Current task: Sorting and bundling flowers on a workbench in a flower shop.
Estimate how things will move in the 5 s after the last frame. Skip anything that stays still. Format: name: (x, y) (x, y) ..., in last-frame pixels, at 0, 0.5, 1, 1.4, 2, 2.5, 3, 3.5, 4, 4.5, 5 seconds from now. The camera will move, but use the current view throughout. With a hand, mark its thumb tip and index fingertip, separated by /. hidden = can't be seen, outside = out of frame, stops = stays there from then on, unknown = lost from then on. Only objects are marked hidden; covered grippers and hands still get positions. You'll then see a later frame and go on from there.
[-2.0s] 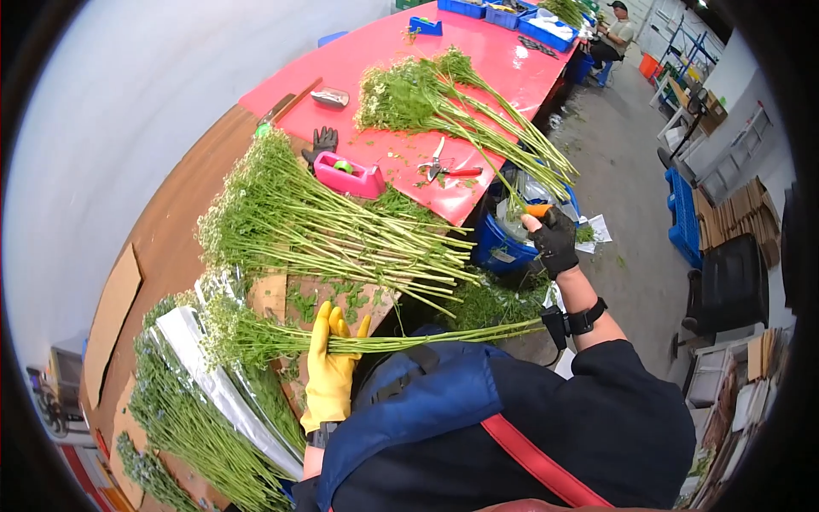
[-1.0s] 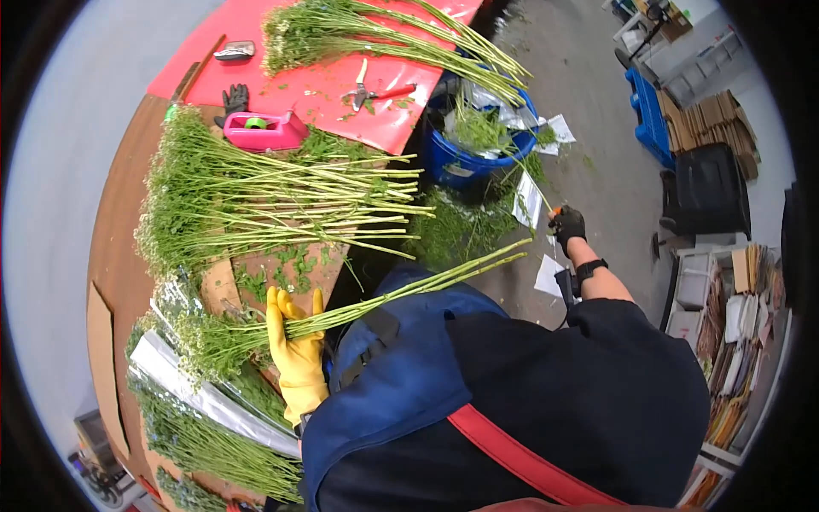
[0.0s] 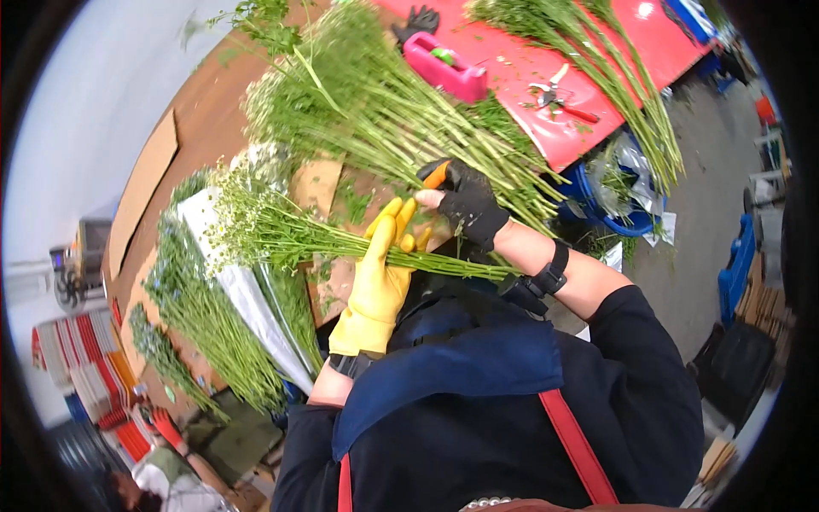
bunch of white daisy-like flowers: (335, 241) (255, 298) (235, 347) (241, 371) (256, 348) (265, 321) (276, 326) (273, 337) (272, 348) (281, 365) (282, 397)
leafy green flower stem: (352, 124) (252, 252) (219, 311) (216, 336) (244, 316) (248, 279) (291, 304) (324, 321) (351, 291) (353, 322) (348, 302)
pale green scissors: hidden (319, 232) (319, 232) (336, 230) (287, 355) (293, 323) (320, 301) (377, 226) (384, 218) stops
left hand: (382, 224)/(394, 204) (303, 283)/(312, 263) (275, 338)/(281, 313) (279, 359)/(284, 334) (302, 348)/(311, 323) (316, 330)/(330, 303) (326, 329)/(337, 305) (315, 326)/(322, 304) (303, 339)/(311, 312) (321, 358)/(326, 335) (316, 389)/(331, 372)
right hand: (419, 198)/(424, 189) (336, 265)/(336, 264) (344, 246)/(348, 220) (359, 229)/(368, 213) (332, 346)/(322, 327) (328, 327)/(343, 299) (342, 313)/(359, 290) (392, 232)/(391, 214) (383, 314)/(381, 304) (398, 334)/(398, 326) (369, 314)/(371, 306)

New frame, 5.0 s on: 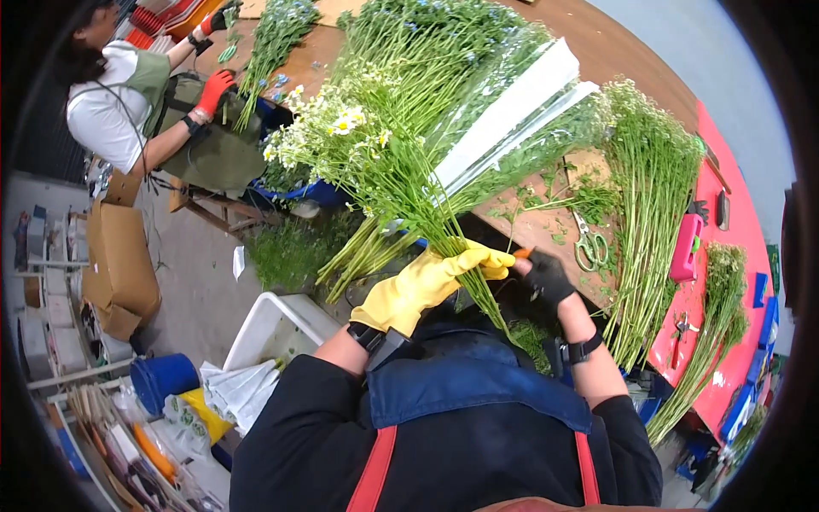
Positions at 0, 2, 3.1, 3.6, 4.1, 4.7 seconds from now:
bunch of white daisy-like flowers: (416, 205) (365, 246) (553, 164) (582, 145) (542, 160) (496, 139)
left hand: (476, 253)/(494, 260) (397, 239)/(411, 231) (592, 191)/(595, 200) (596, 202)/(602, 211) (594, 190)/(606, 199) (552, 182)/(563, 173)
right hand: (514, 264)/(515, 261) (598, 247)/(600, 242) unknown

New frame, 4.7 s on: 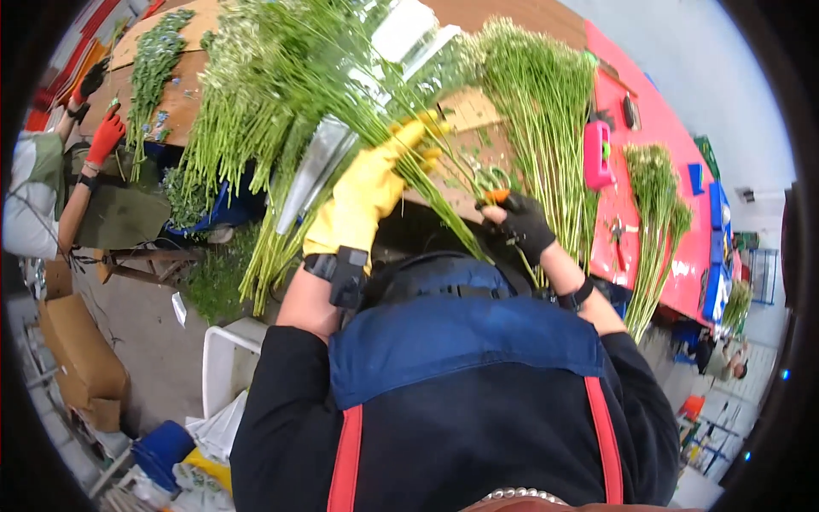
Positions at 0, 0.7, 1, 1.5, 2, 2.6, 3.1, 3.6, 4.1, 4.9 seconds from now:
bunch of white daisy-like flowers: (352, 109) (349, 139) (339, 144) (315, 139) (311, 106) (384, 148) (431, 151) (464, 133) (468, 125) (415, 142)
branched white flower stem: (429, 134) (407, 149) (392, 147) (377, 139) (386, 113) hidden hidden hidden hidden hidden
left hand: (416, 131)/(429, 120) (362, 100)/(372, 99) (337, 103)/(351, 98) (319, 111)/(331, 101) (339, 80)/(350, 74) (454, 168)/(461, 162) (481, 192)/(482, 165) (500, 136)/(499, 140) (484, 126)/(490, 136) (447, 145)/(454, 153)
right hand: (482, 219)/(481, 204) (439, 235)/(434, 226) (433, 226)/(431, 225) (433, 208)/(434, 202) (457, 205)/(476, 158) (455, 255)/(450, 240) (466, 271)/(453, 262) (494, 250)/(476, 242) (563, 170)/(566, 167) (547, 183)/(550, 181)

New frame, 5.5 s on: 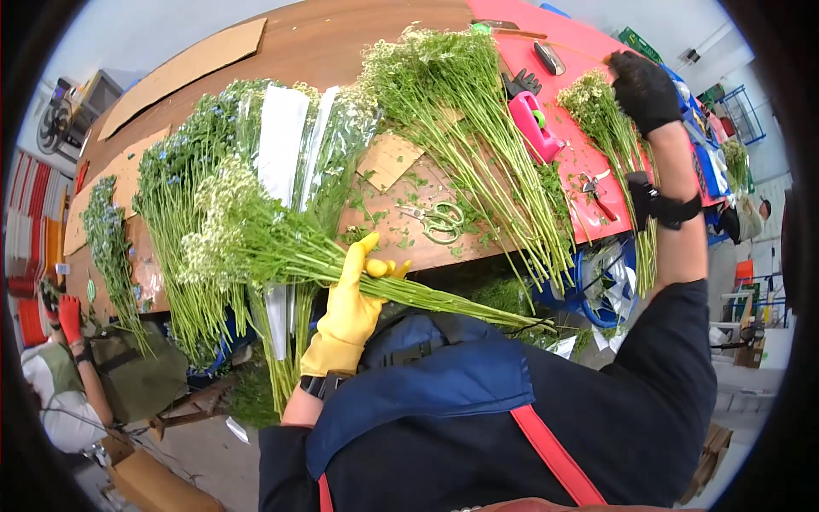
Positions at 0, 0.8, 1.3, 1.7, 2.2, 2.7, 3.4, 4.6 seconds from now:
bunch of white daisy-like flowers: (326, 262) (300, 274) (254, 317) (258, 329) (255, 410) (253, 410) (235, 402) (232, 379)
single white flower stem: (563, 45) outside (312, 256) hidden hidden hidden hidden hidden
blue flower stem: hidden hidden hidden hidden hidden hidden (214, 152) (268, 174)
left hand: (352, 247)/(374, 238) (342, 267)/(368, 249) (299, 310)/(324, 278) (280, 341)/(298, 314) (259, 394)/(269, 377) (285, 402)/(259, 384) (240, 388)/(248, 373) (243, 366)/(261, 354)

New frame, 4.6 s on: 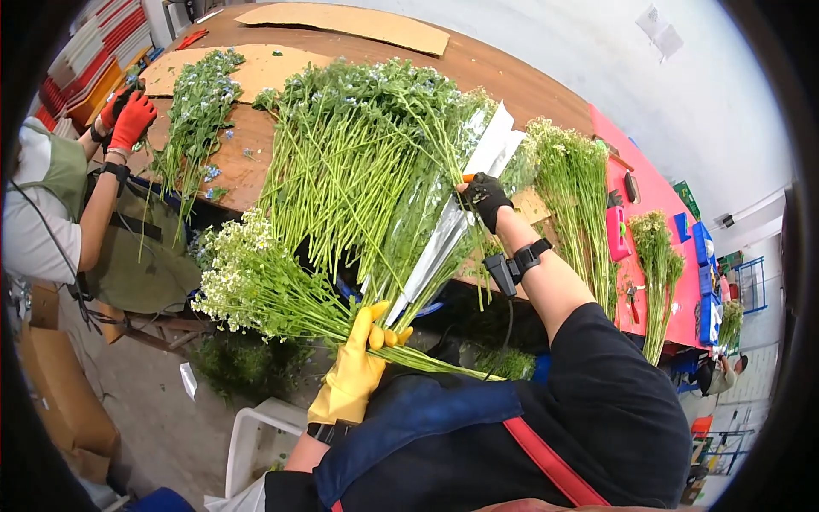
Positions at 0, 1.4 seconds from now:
bunch of white daisy-like flowers: (330, 320) (354, 288)
blue flower stem: (450, 160) (482, 175)
left hand: (361, 312)/(385, 308) (391, 286)/(413, 282)
right hand: (456, 184)/(459, 178) (491, 216)/(498, 207)

